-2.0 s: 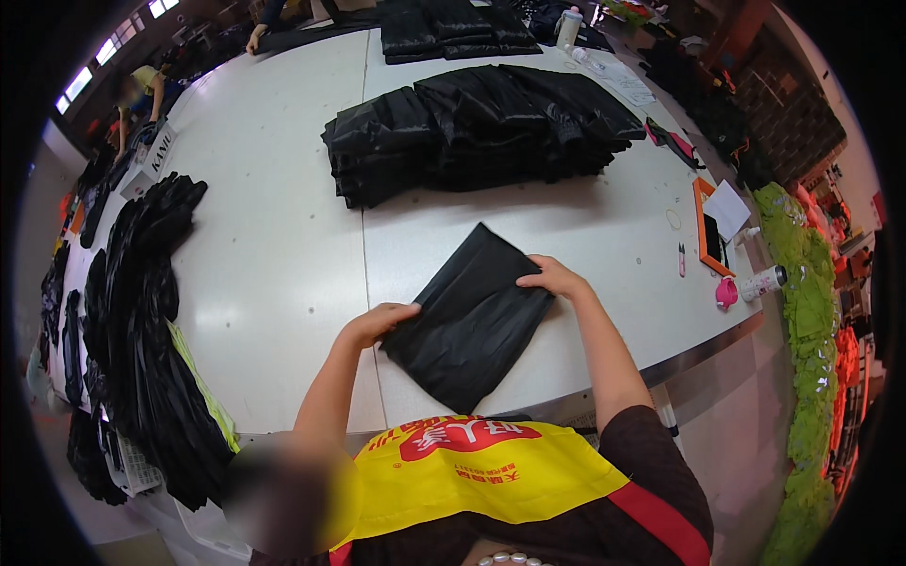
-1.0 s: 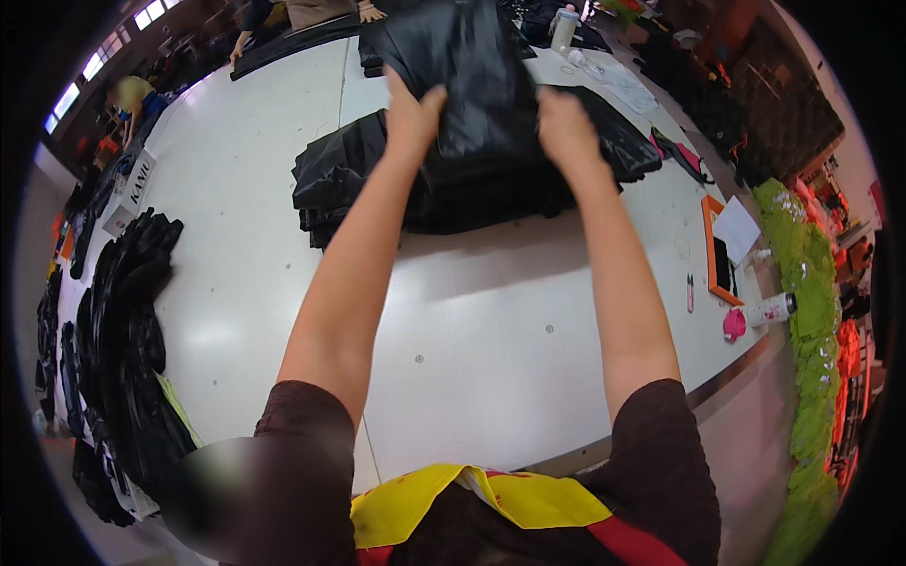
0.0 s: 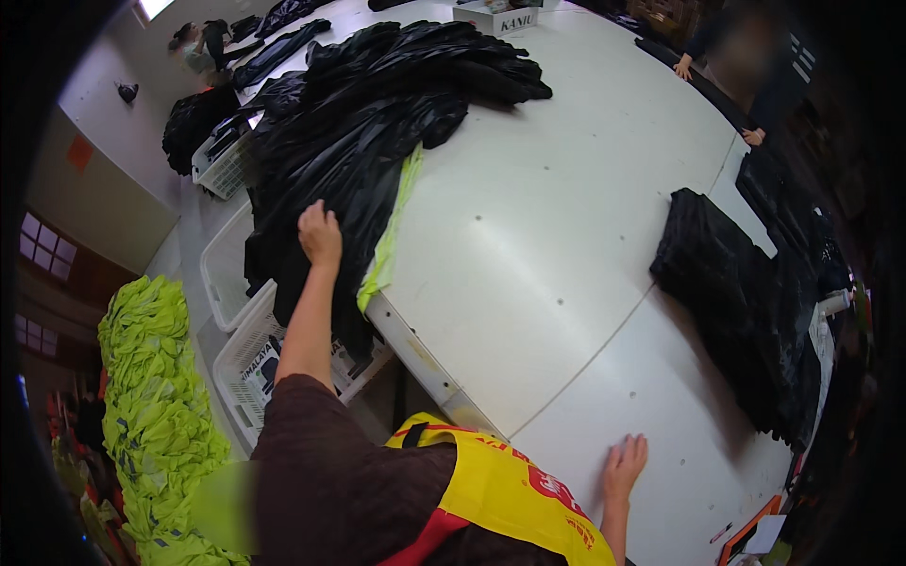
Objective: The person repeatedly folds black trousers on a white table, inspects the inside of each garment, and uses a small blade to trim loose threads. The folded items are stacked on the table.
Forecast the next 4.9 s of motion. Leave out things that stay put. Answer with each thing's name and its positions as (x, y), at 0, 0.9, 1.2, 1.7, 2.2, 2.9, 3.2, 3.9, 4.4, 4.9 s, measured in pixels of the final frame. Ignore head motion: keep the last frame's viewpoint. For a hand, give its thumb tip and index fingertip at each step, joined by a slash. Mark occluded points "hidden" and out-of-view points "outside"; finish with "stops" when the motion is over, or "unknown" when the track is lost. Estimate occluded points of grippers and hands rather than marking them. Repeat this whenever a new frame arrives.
black trousers: (354, 163) (358, 116) (387, 174) (441, 324) (517, 425) (427, 518) (425, 509) (365, 500) (288, 503) (281, 529)
left hand: (337, 213)/(326, 203) (347, 108)/(342, 115) (422, 346)/(424, 347) (438, 318)/(420, 306) (488, 366)/(482, 351) (374, 499)/(385, 481) (365, 532)/(367, 499) (344, 419)/(355, 415) (247, 364)/(267, 362) (178, 370)/(184, 356)
right hand: (615, 449)/(628, 435) (448, 348)/(457, 317) (481, 317)/(491, 298) (479, 365)/(487, 354) (570, 428)/(588, 417) (494, 520)/(485, 528) (507, 524)/(493, 532) (473, 514)/(456, 509) (373, 528)/(354, 508) (482, 538)/(493, 555)

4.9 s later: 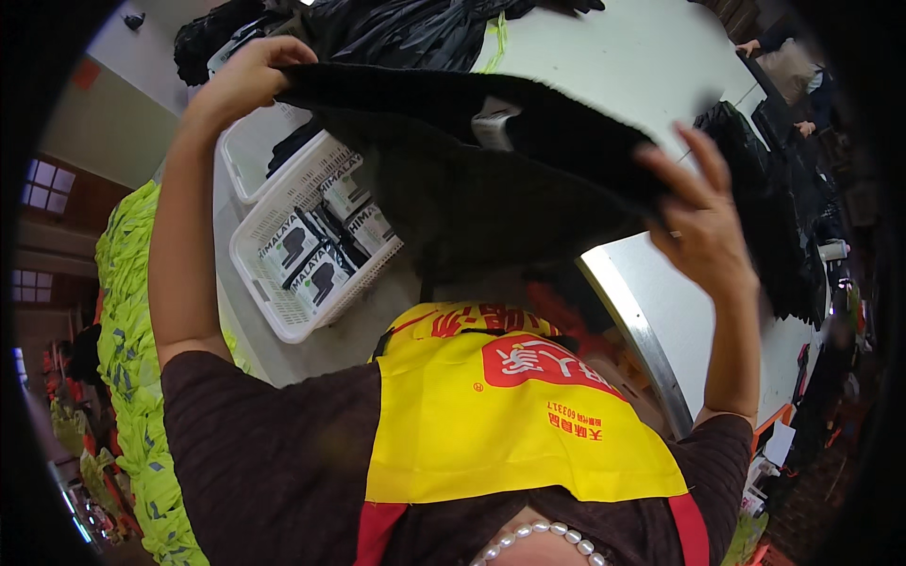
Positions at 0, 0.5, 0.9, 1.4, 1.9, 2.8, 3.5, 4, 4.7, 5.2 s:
black trousers: (474, 170) (516, 177) (526, 196) (579, 215) (528, 158) (576, 126) (650, 177) (609, 151) (634, 178) (380, 34)
left hand: (300, 78)/(316, 65) (301, 89)/(327, 66) (316, 126)/(325, 106) (339, 209)/(352, 143) (331, 52)/(323, 73) (449, 191)/(459, 207) (529, 170)/(551, 188) (444, 66)/(467, 78) (371, 245)/(372, 221) (228, 11)/(241, 8)
right hand: (659, 218)/(678, 226) (729, 184)/(738, 177) (731, 181)/(732, 180) (756, 263)/(762, 256) (708, 126)/(703, 99) (758, 95)/(742, 41) (831, 170)/(819, 118) (840, 200)/(844, 172) unknown

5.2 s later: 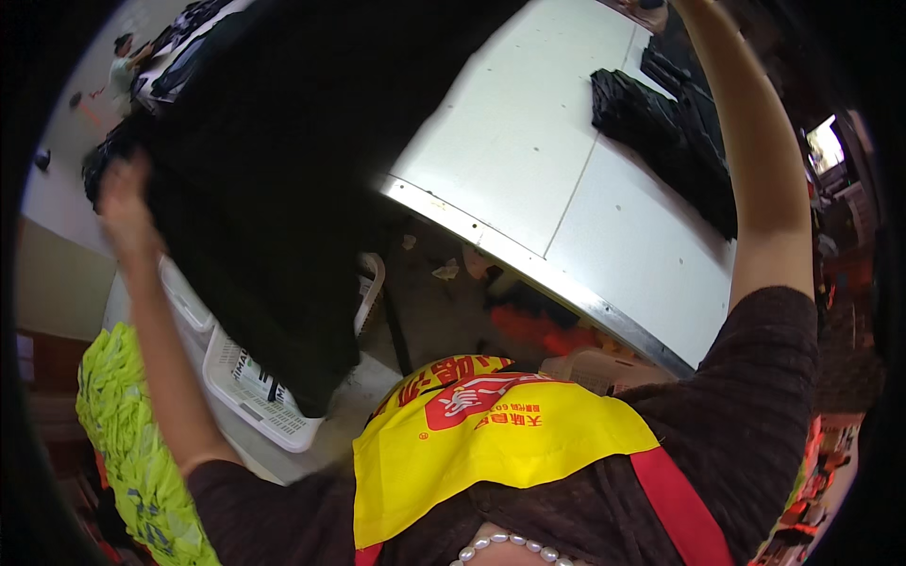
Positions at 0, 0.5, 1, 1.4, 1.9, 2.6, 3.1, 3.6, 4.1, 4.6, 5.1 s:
black trousers: (290, 156) (558, 18) (546, 224) (569, 218) (561, 202) (557, 200) (565, 213) (570, 190) (599, 119) (546, 230) (544, 210)
left hand: (126, 163)/(138, 152) (740, 166)/(766, 148) (610, 325)/(615, 322) (557, 259)/(563, 241) (405, 116)/(394, 114) (416, 112)/(408, 119) (449, 65)/(435, 64) (487, 16)/(467, 16) outside (380, 128)/(379, 122) (384, 130)/(375, 124)
right hand: outside (848, 223)/(847, 203) (711, 299)/(711, 293) (652, 315)/(662, 297) (616, 296)/(629, 272) (614, 296)/(627, 274) (684, 343)/(693, 330) (718, 316)/(720, 308) (732, 326)/(741, 316) (663, 347)/(673, 332) (580, 195)/(588, 174)

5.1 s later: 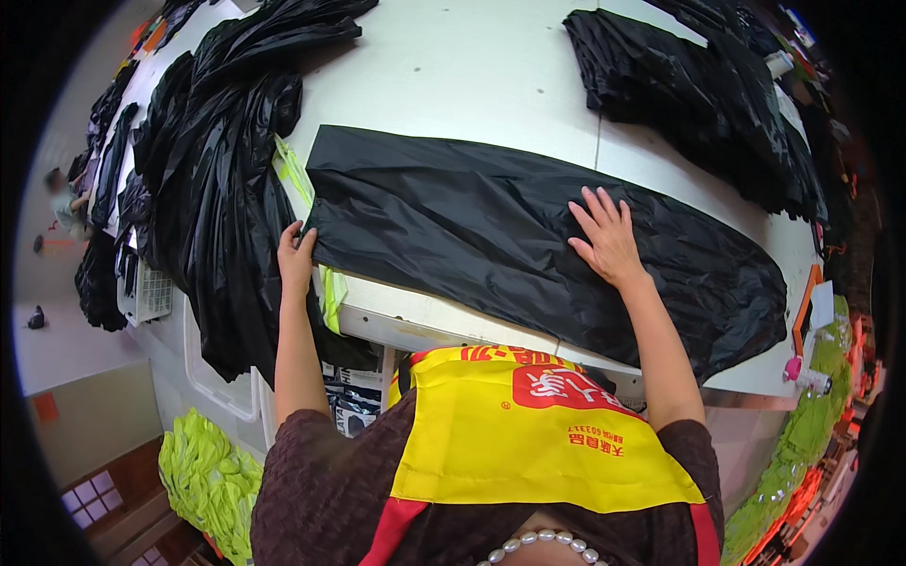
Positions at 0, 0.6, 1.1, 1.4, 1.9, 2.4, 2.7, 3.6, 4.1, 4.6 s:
black trousers: (545, 241) (552, 256) (595, 259) (595, 259) (609, 281) (597, 286) (595, 297) (565, 270) (647, 291) (679, 291)
left hand: (313, 230)/(302, 221) (300, 236)/(288, 229) (390, 258)/(381, 223) (420, 288)/(439, 263) (328, 243)/(333, 241) (359, 200)/(350, 186) (345, 200)/(320, 178) (341, 228)/(339, 235) (737, 59)/(711, 10) (723, 349)/(737, 328)
right hand: (588, 236)/(594, 202) (519, 232)/(529, 190) (630, 280)/(638, 257) (732, 362)/(740, 336) (749, 367)/(747, 361) (743, 330)/(747, 330) (755, 318)/(755, 323) (636, 313)/(650, 286) (552, 330)/(562, 275) (571, 354)/(564, 322)

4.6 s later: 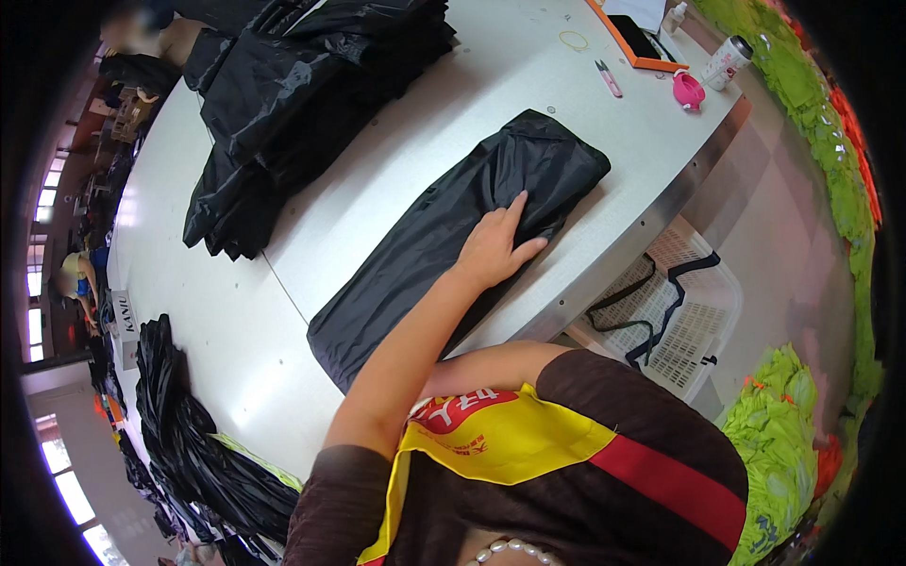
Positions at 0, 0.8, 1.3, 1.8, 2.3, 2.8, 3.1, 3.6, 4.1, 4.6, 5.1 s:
black trousers: (446, 248) (458, 257) (465, 246) (466, 245) (451, 268) (408, 299) (457, 233) (474, 244) (474, 259) (370, 337) (144, 277)
left hand: (528, 242)/(520, 200) (402, 317)/(363, 294) (402, 318)/(355, 299) (399, 317)/(356, 298) (324, 347)/(306, 350) (289, 359)/(291, 335) (461, 284)/(425, 245) (488, 296)/(456, 250) (476, 299)/(444, 257) (351, 353)/(362, 323) (131, 293)/(135, 278)
right hand: (392, 417)/(376, 396) (524, 128)/(521, 128) (533, 61)/(529, 74) (537, 58)/(550, 56) (511, 136)/(513, 105) (413, 275)/(401, 267) (418, 277)/(404, 271) (496, 310)/(499, 304) (530, 202)/(524, 182) (386, 273)/(373, 267) (151, 219)/(138, 184)

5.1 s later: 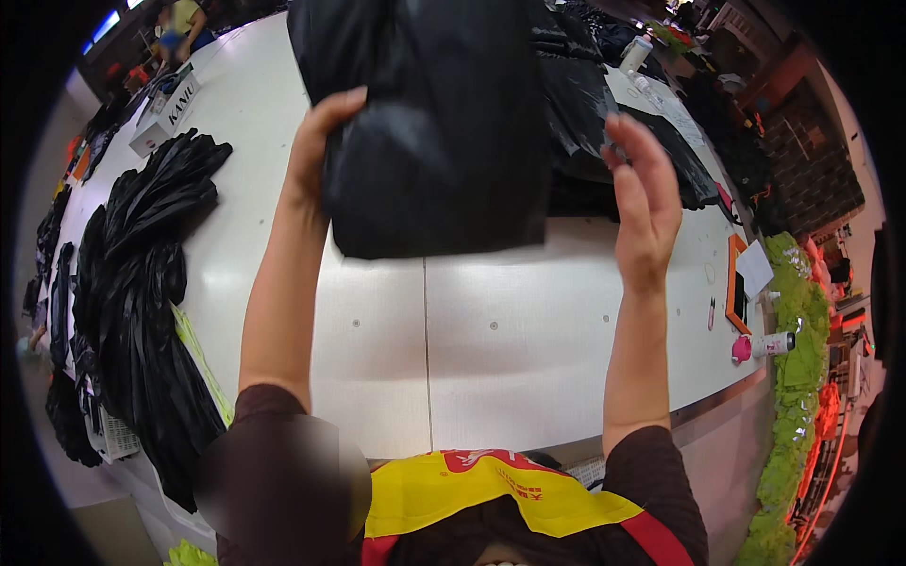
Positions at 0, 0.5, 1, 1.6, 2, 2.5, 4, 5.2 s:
black trousers: (432, 127) (444, 130) (464, 122) (464, 122) (464, 122) (464, 122) (464, 122) hidden
black trousers: hidden hidden hidden (143, 302) (135, 259) (344, 404) (448, 511) (474, 553)
left hand: (362, 107)/(386, 103) (441, 141)/(410, 137) (265, 285)/(257, 276) (128, 266)/(109, 256) (121, 250)/(120, 256) (437, 442)/(438, 429) (428, 548)/(419, 557) (456, 555)/(445, 545)
right hand: (621, 167)/(622, 120) (464, 160)/(471, 137) (497, 222)/(496, 197) (335, 400)/(320, 377) (335, 408)/(317, 383) (366, 320)/(358, 326) (485, 554)/(477, 531) outside

